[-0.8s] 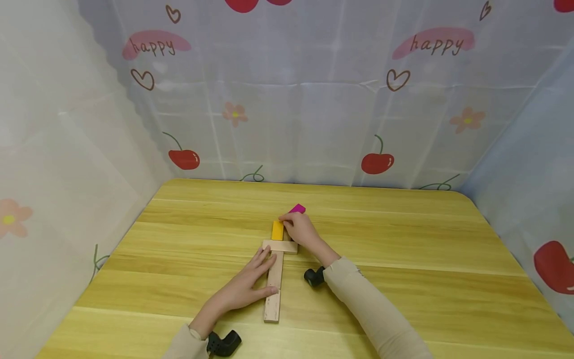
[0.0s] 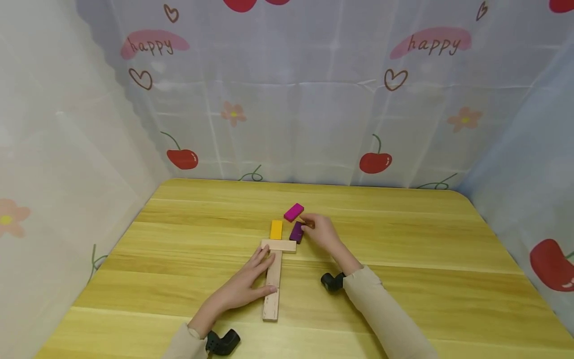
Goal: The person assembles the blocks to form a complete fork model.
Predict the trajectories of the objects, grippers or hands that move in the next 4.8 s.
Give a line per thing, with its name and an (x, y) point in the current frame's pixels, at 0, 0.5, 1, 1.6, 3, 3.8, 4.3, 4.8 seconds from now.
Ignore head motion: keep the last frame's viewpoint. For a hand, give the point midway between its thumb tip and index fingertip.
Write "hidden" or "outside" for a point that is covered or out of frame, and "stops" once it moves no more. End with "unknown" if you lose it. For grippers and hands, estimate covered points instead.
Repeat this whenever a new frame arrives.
right hand: (303, 221) (301, 226) (284, 263) (279, 275) stops

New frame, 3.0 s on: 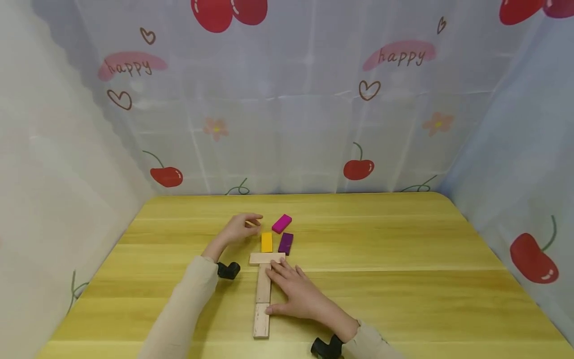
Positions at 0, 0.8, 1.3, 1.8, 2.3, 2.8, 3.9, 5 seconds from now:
magenta block: (282, 223) (283, 223) (283, 224) (274, 219) (250, 234) (248, 241) stops
left hand: (265, 223) (288, 223) (288, 224) (280, 218) (257, 232) (255, 240) (253, 242) (266, 237)

